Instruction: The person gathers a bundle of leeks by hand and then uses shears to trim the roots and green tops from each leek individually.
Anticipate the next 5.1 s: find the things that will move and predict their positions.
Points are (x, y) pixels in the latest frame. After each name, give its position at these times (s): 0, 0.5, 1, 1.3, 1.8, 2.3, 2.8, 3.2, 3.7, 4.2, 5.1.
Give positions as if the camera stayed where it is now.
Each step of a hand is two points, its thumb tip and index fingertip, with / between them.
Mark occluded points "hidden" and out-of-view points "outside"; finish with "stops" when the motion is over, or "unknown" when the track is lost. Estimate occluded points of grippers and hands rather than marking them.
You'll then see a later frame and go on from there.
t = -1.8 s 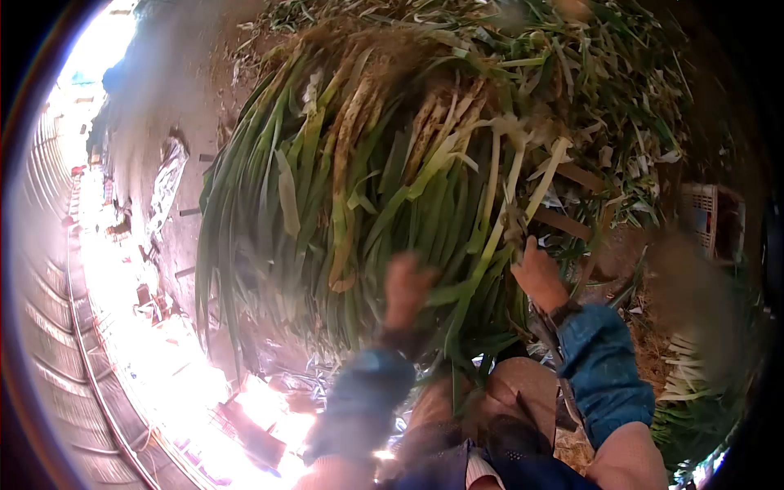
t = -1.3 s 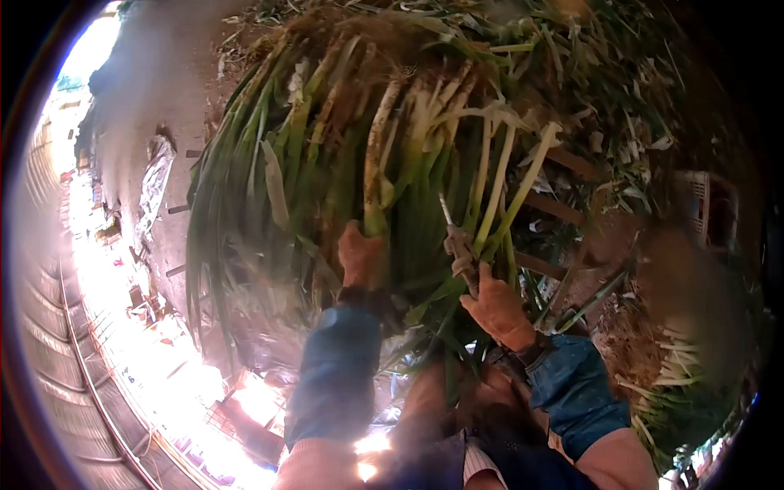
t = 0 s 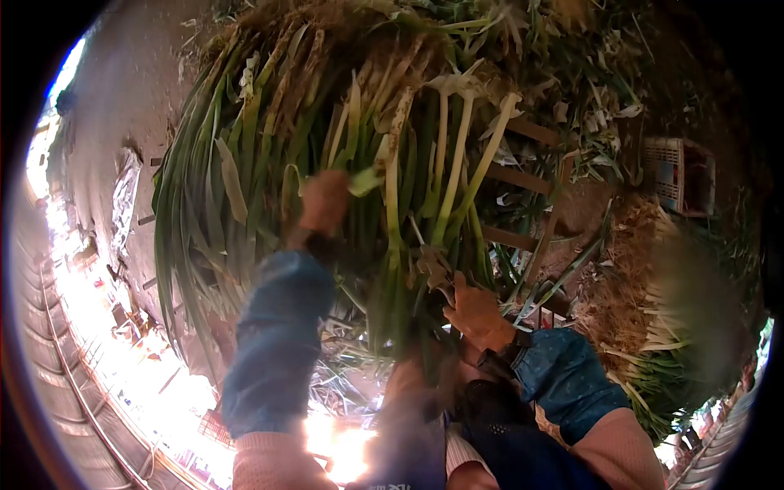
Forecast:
metal-tipped trimming tool: (434, 266) (431, 254) (400, 253) (391, 219) (376, 231) (441, 199) (407, 231) (379, 268) (360, 213) (361, 220) (429, 209)
leek: (393, 227) (393, 194) (368, 240) (354, 251) (360, 250) (415, 196) stops
leek: hidden hidden hidden hidden hidden hidden (315, 162) (332, 198) (327, 223) (331, 230) (402, 197)
left hand: (343, 183)/(341, 183) (408, 221)/(391, 213) (377, 274)/(371, 264) (367, 296)/(368, 283) (365, 298)/(370, 281) (294, 178)/(284, 166) (333, 184)/(323, 182) (351, 221)/(340, 221) (348, 257)/(340, 255) (355, 274)/(348, 270) (319, 154)/(311, 151)
right hand: (447, 308)/(460, 275) (441, 302)/(460, 264) (417, 294)/(429, 264) (405, 260)/(421, 228) (392, 264)/(404, 237) (439, 243)/(458, 218) (414, 280)/(432, 247) (404, 316)/(411, 277) (382, 257)/(392, 220) (390, 260)/(396, 223) (439, 252)/(455, 218)

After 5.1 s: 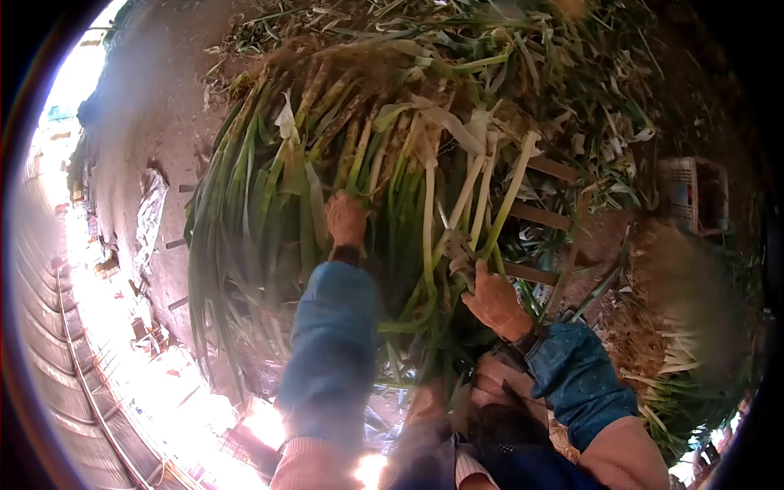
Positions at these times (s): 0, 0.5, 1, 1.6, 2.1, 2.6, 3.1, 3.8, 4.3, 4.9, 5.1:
metal-tipped trimming tool: (458, 255) (442, 296) (425, 314) (417, 255) (435, 254) (462, 248) (440, 277) (426, 269) (439, 278) (409, 296) (403, 296)
leek: (353, 181) (403, 239) (400, 245) (399, 262) (407, 266) (428, 249) stops
leek: hidden hidden hidden hidden hidden hidden hidden (384, 207) (396, 199) (377, 234) (366, 245)
leek: hidden hidden hidden hidden hidden hidden (264, 197) (307, 203) (302, 193) stops
left hand: (354, 201)/(346, 197) (412, 263)/(400, 257) (408, 266)/(386, 263) (405, 302)/(390, 293) (416, 301)/(400, 288) (366, 214)/(336, 195) (277, 233)/(269, 226) (372, 257)/(354, 241) (404, 232)/(393, 227) (387, 280)/(380, 277) (374, 285)/(371, 278)
right hand: (467, 295)/(482, 262) (454, 345)/(471, 308) (446, 358)/(456, 330) (430, 296)/(443, 267) (446, 298)/(461, 271) (471, 294)/(487, 267) (449, 322)/(465, 290) (434, 312)/(450, 282) (447, 325)/(466, 294) (428, 340)/(441, 305) (423, 340)/(435, 303)

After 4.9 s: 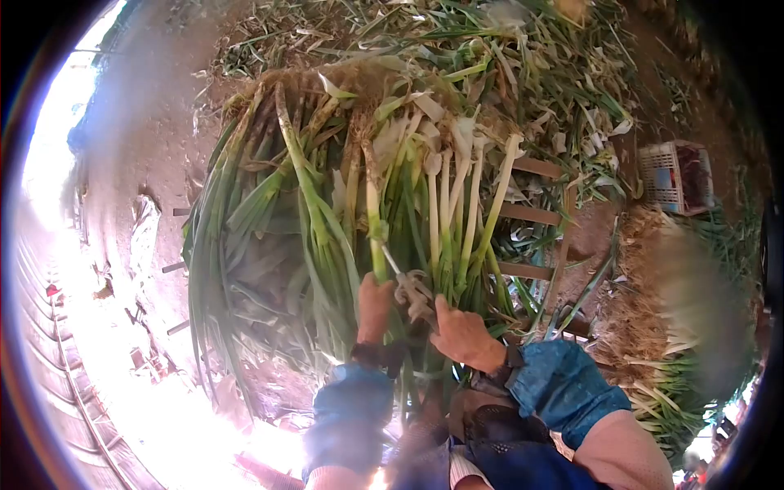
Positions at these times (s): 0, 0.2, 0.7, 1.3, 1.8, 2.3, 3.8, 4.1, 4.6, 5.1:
metal-tipped trimming tool: (413, 294) (407, 295) (413, 300) (403, 309) (368, 237) (402, 233) (408, 305) (395, 283) (377, 246) (379, 235)
leek: (376, 239) (368, 249) (376, 256) (362, 270) (359, 278) (353, 254) (417, 249) stops
leek: (310, 196) (310, 196) (310, 196) (310, 196) (310, 196) (310, 196) (358, 240) (350, 245) (351, 257) (350, 256)
left hand: (389, 283)/(382, 281) (378, 287)/(374, 281) (387, 290)/(388, 288) (368, 299)/(380, 290) (366, 313)/(374, 299) (372, 296)/(376, 288) (385, 284)/(361, 266) (387, 277)/(361, 262) (385, 294)/(366, 281) (386, 310)/(370, 299)
right hand: (435, 335)/(444, 300) (430, 336)/(438, 299) (433, 338)/(443, 302) (428, 348)/(437, 311) (392, 269)/(401, 240) (414, 278)/(431, 251) (429, 346)/(440, 309) (420, 327)/(429, 290) (396, 282)/(407, 247) (392, 265)/(404, 238)

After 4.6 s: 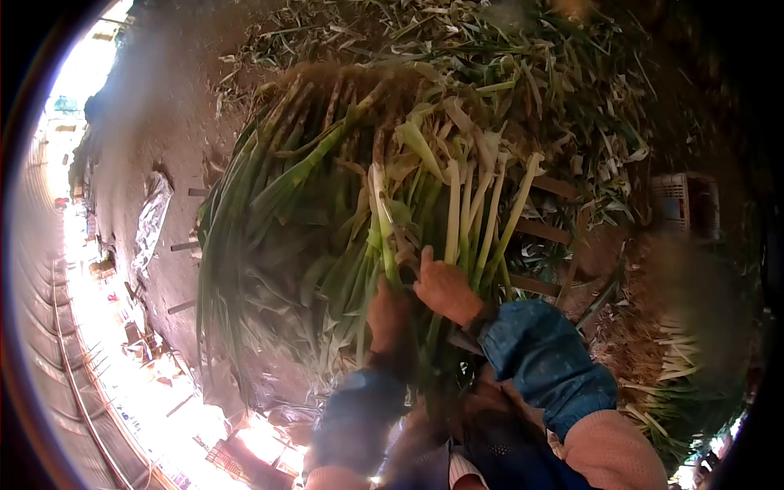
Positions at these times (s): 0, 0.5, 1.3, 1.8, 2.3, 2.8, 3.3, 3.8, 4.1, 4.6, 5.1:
metal-tipped trimming tool: (403, 245) (406, 234) (463, 256) (497, 234) (433, 273) (415, 286) (413, 261) (408, 234) (417, 257) (474, 221) (451, 261)
leek: (387, 251) (386, 250) (448, 245) (457, 264) (454, 245) (454, 245) (454, 245) (454, 245) (454, 245) hidden hidden
leek: hidden hidden hidden (373, 224) (382, 216) (387, 227) (385, 254) (396, 285) (394, 280) (448, 240) (448, 240)
leek: (312, 159) (312, 159) (312, 159) (312, 159) (312, 159) (312, 159) (312, 159) (312, 159) (312, 159) (312, 159) (335, 169)
left hand: (405, 293)/(387, 279) (403, 309)/(387, 297) (433, 294)/(421, 274) (439, 318)/(434, 304) (386, 236)/(372, 237) (389, 254)/(377, 251) (391, 293)/(384, 271) (401, 339)/(392, 310) (403, 338)/(393, 310) (429, 278)/(422, 255) (330, 198)/(321, 190)
right hand: (418, 282)/(431, 249) (416, 264)/(429, 240) (470, 298)/(487, 268) (497, 270)/(511, 246) (444, 316)/(458, 285) (431, 324)/(443, 293) (427, 300)/(441, 270) (423, 268)/(435, 243) (430, 294)/(442, 268) (477, 259)/(490, 236) (455, 302)/(471, 277)

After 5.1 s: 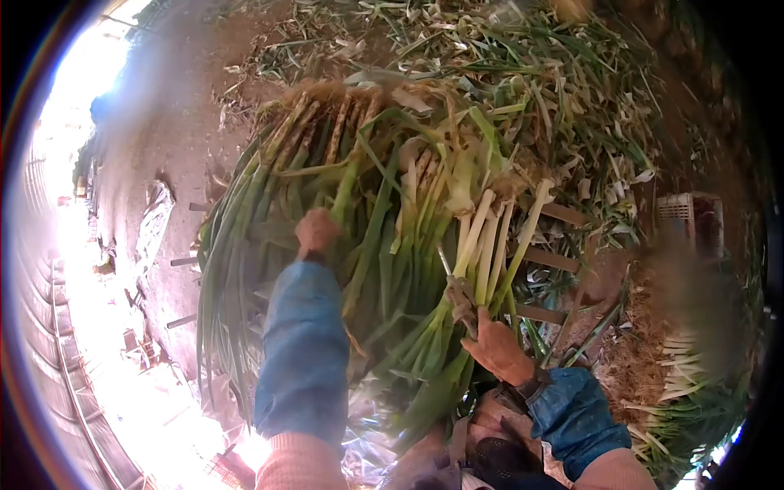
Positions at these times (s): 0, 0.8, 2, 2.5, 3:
metal-tipped trimming tool: (461, 300) (417, 321) (397, 297) (405, 307) (455, 297)
leek: (342, 202) (389, 293) (375, 328) (407, 314) (457, 279)
left hand: (336, 228)/(326, 219) (402, 340)/(387, 339) (394, 364)/(393, 367) (421, 359)/(417, 351) (363, 282)/(355, 273)
right hand: (464, 342)/(481, 316) (436, 359)/(447, 326) (413, 337)/(425, 302) (424, 347)/(438, 310) (462, 337)/(479, 313)

